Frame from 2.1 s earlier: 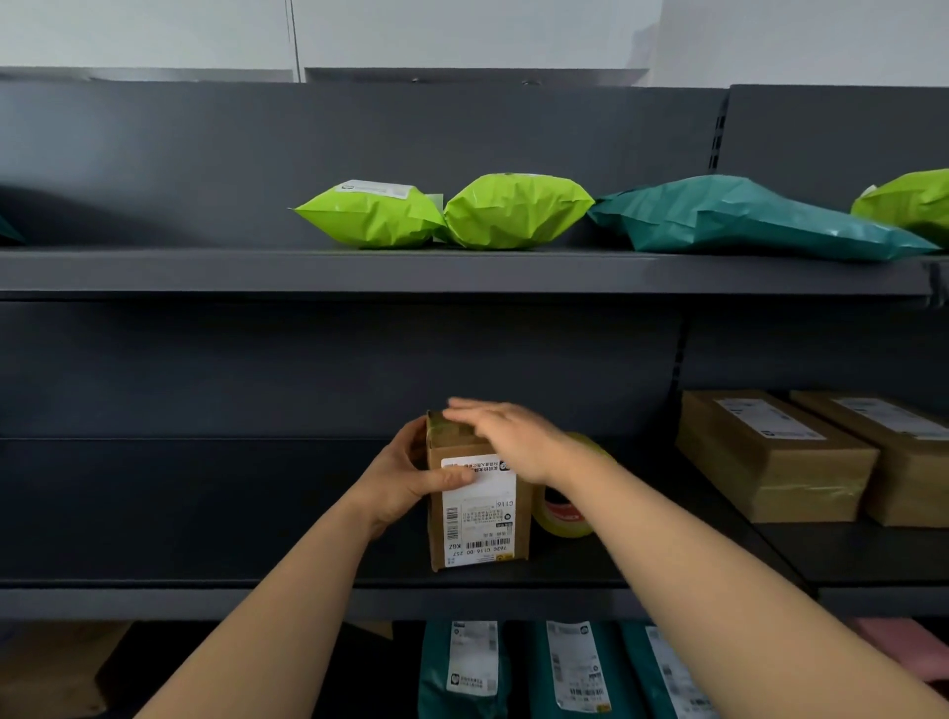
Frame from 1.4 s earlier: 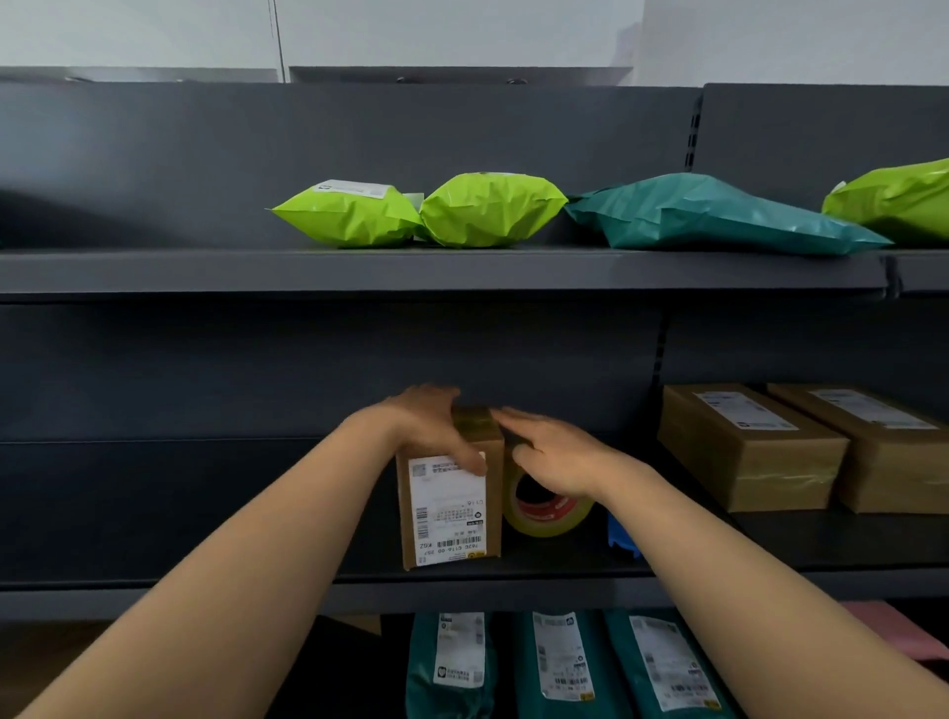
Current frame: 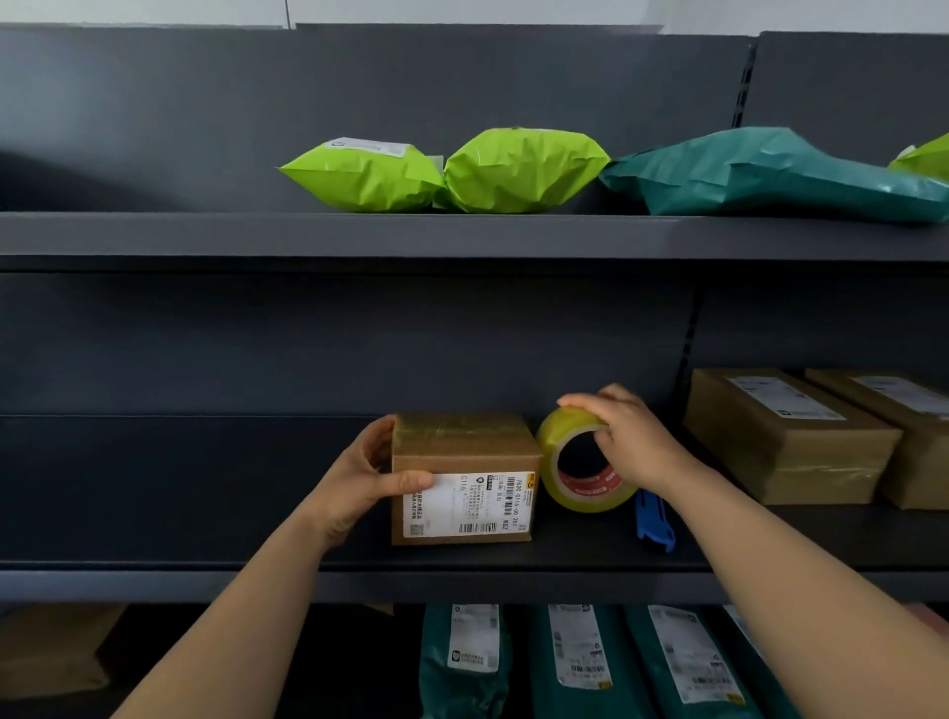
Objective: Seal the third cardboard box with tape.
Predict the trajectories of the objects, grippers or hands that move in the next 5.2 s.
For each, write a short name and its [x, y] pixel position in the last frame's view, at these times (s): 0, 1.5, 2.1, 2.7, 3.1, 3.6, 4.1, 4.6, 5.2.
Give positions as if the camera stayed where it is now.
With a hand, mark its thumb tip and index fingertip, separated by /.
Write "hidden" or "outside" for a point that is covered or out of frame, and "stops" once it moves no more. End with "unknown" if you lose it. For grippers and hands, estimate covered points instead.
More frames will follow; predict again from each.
small cardboard box with white label: [464, 482] [468, 487] [471, 487] [507, 465] [499, 461] [462, 474] [454, 479] [456, 472] [467, 461]
yellow tape roll: [587, 460] [590, 473] [588, 479] [612, 408] [608, 387] [603, 429] [585, 461] [571, 482] [571, 486]
left hand: [436, 487]/[423, 423] [440, 502]/[425, 434] [496, 494]/[476, 411] [565, 450]/[531, 360] [531, 447]/[482, 369] [461, 463]/[436, 394] [444, 469]/[417, 388] [436, 392]/[448, 380] [481, 388]/[479, 377]
right hand: [602, 429]/[558, 395] [515, 446]/[486, 420] [551, 440]/[529, 389] [632, 387]/[608, 346] [621, 360]/[593, 319] [611, 399]/[571, 370] [594, 434]/[555, 400] [556, 465]/[546, 414] [565, 445]/[553, 423]

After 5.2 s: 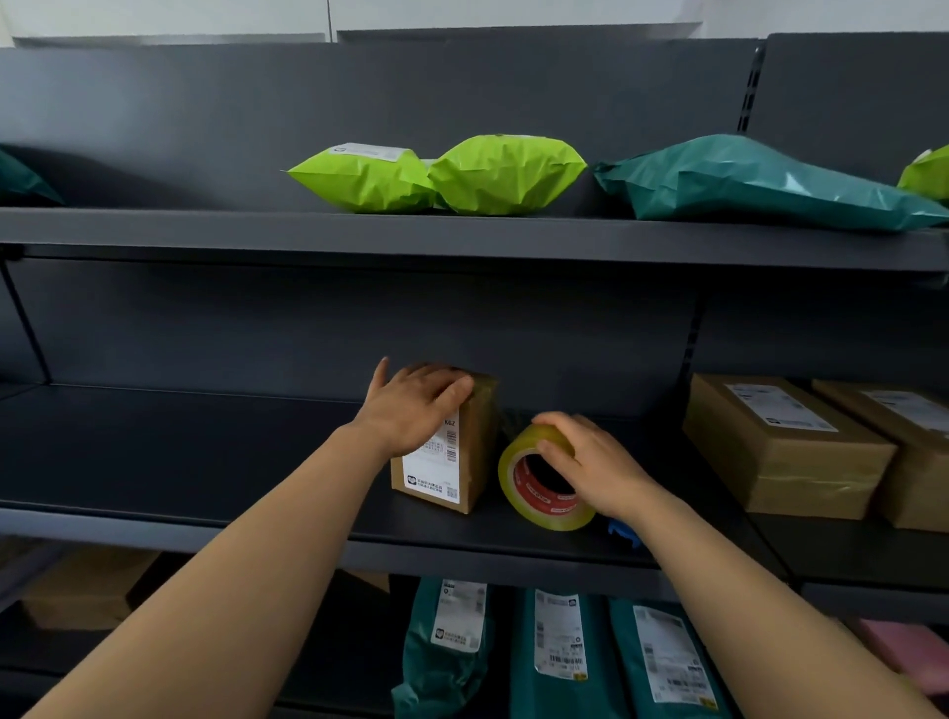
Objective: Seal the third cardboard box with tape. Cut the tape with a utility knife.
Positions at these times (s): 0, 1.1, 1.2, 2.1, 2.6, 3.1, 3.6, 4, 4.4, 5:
small cardboard box with white label: [446, 446] [464, 426] [463, 424] [458, 418] [459, 421] [461, 416] [460, 407] stops
yellow tape roll: [547, 477] [532, 470] [532, 470] [530, 468] [532, 479] [531, 484] stops
blue utility knife: [623, 532] [629, 466] [628, 451] [571, 412] [581, 442] [580, 457] [591, 408] [538, 392] [579, 428] [607, 488]
left hand: [461, 378]/[465, 369] [450, 374]/[463, 361] [451, 377]/[447, 355] [461, 442]/[434, 427] [458, 416]/[448, 367] [461, 406]/[457, 422] [500, 425]/[500, 422] [498, 424]/[501, 425] [494, 421]/[495, 425] [497, 423]/[504, 426]
right hand: [538, 437]/[531, 416] [625, 491]/[628, 450] [629, 474]/[629, 435] [533, 444]/[555, 420] [546, 475]/[558, 456] [537, 491]/[555, 464] [570, 406]/[568, 403] [553, 386]/[552, 391] [599, 446]/[597, 434] [524, 422]/[516, 427]

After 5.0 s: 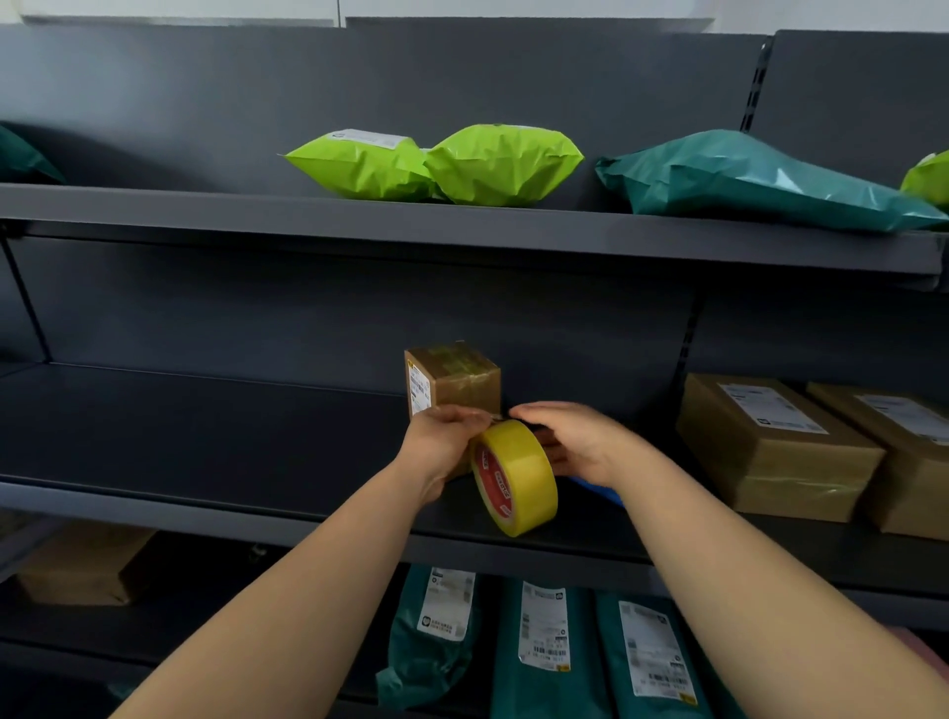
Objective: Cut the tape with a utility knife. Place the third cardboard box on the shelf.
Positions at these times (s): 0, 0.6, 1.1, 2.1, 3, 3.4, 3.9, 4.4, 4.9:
small cardboard box with white label: [452, 397] [463, 412] [458, 415] [457, 421] [409, 417] [384, 422] [376, 417] [401, 414] [444, 451]
yellow tape roll: [513, 477] [517, 477] [525, 483] [536, 484] [539, 452] [494, 434] [500, 441] stops
left hand: [487, 414]/[494, 417] [464, 375]/[447, 368] [481, 365]/[486, 354] [480, 385]/[476, 362] [419, 403]/[427, 363] [408, 379]/[394, 340] [379, 381]/[375, 351] [373, 435]/[369, 383] [389, 442]/[387, 406]
right hand: [514, 414]/[506, 419] [498, 416]/[500, 426] [512, 414]/[515, 416] [516, 418]/[532, 423] [522, 401]/[549, 380] [481, 436]/[475, 398] [390, 361]/[398, 349] [433, 380]/[434, 361] [478, 411]/[479, 422]

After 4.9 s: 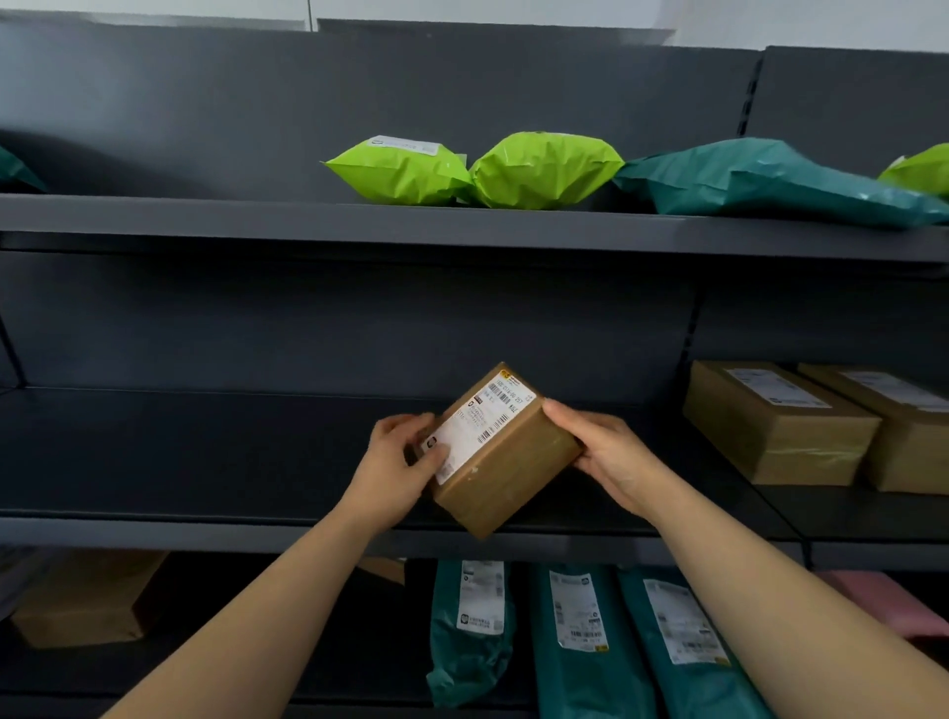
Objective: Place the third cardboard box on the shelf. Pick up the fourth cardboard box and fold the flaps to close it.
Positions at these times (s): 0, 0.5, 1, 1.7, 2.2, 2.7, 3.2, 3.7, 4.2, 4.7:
small cardboard box with white label: [497, 448] [554, 461] [787, 524] outside outside outside [925, 434] outside stops
left hand: [447, 442]/[435, 408] [467, 425]/[483, 429] [770, 485]/[796, 493] outside outside outside outside outside outside outside
right hand: [543, 406]/[532, 417] [623, 409]/[614, 427] [938, 473]/[919, 500] outside outside outside outside outside outside outside

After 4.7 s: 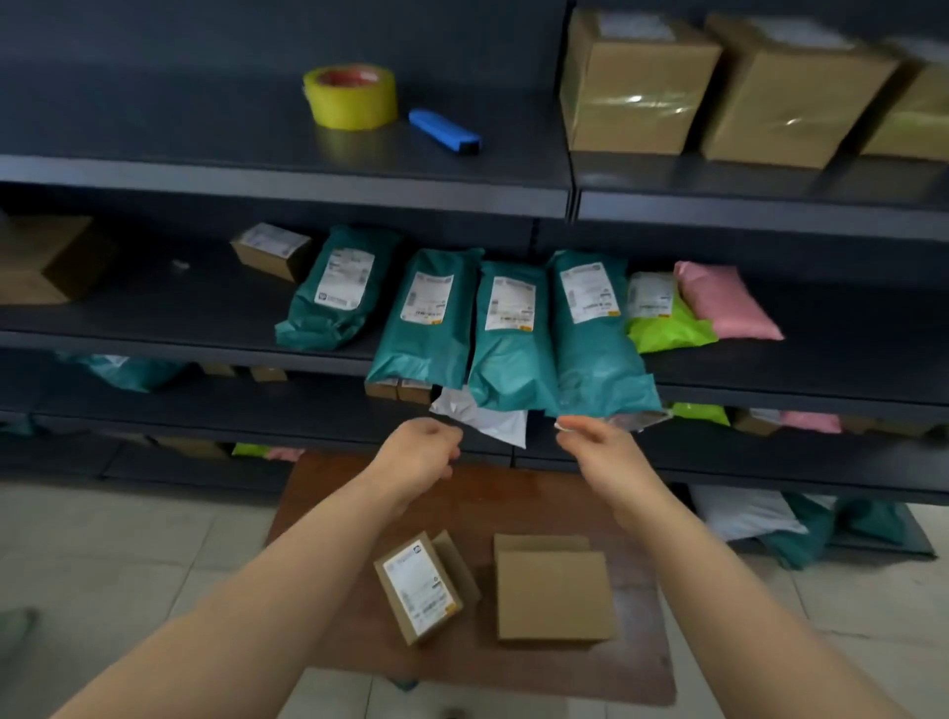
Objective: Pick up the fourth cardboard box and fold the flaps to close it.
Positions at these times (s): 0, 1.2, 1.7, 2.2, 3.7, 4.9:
larger cardboard box with white label: [552, 590] [549, 588] [584, 570] [693, 511] outside [255, 81]
left hand: [457, 423]/[463, 437] [519, 562]/[515, 567] [537, 537]/[539, 544] [614, 436]/[612, 449] outside [209, 3]/[230, 7]
right hand: [560, 428]/[557, 415] [591, 581]/[594, 581] [638, 555]/[632, 558] [784, 415]/[792, 434] outside [289, 22]/[333, 10]

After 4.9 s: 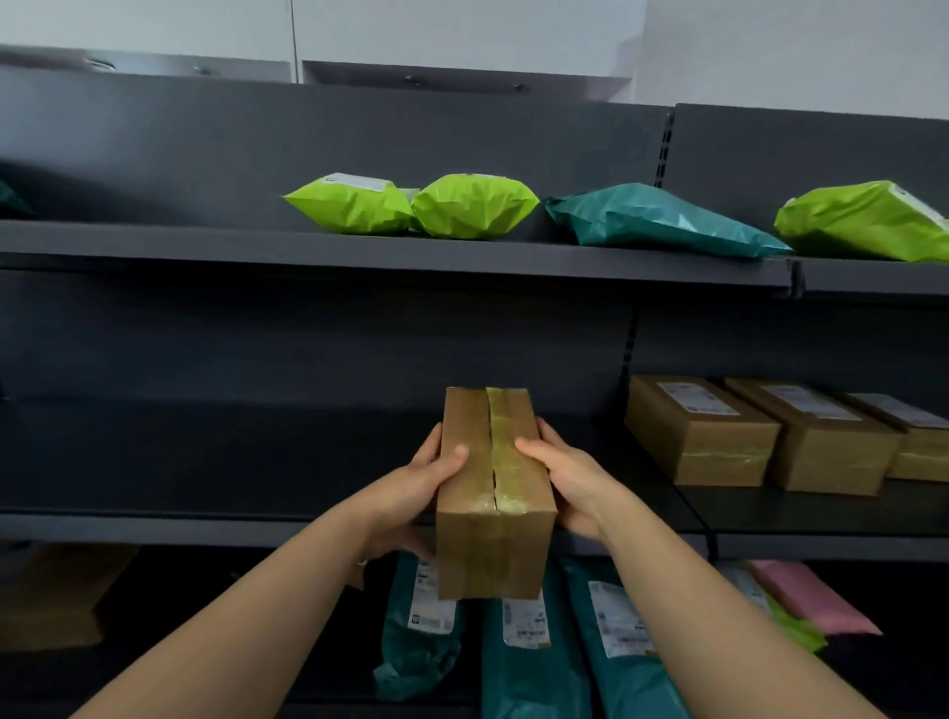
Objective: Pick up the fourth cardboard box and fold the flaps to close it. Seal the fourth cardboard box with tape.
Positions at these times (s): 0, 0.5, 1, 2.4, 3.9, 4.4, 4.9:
yellow tape roll: hidden hidden hidden [473, 439] [511, 390] [598, 448] [625, 497]
larger cardboard box with white label: [494, 489] [479, 494] [478, 481] [547, 451] [467, 456] stops
left hand: [475, 444]/[452, 422] [492, 487]/[457, 426] [451, 432]/[392, 403] [484, 441]/[476, 437] [475, 373]/[491, 381] [533, 447]/[539, 404] [557, 480]/[563, 490]
right hand: [510, 440]/[519, 417] [504, 427]/[529, 403] [531, 429]/[551, 405] [545, 447]/[560, 392] [514, 406]/[521, 341] [632, 484]/[634, 423] [668, 523]/[657, 468]

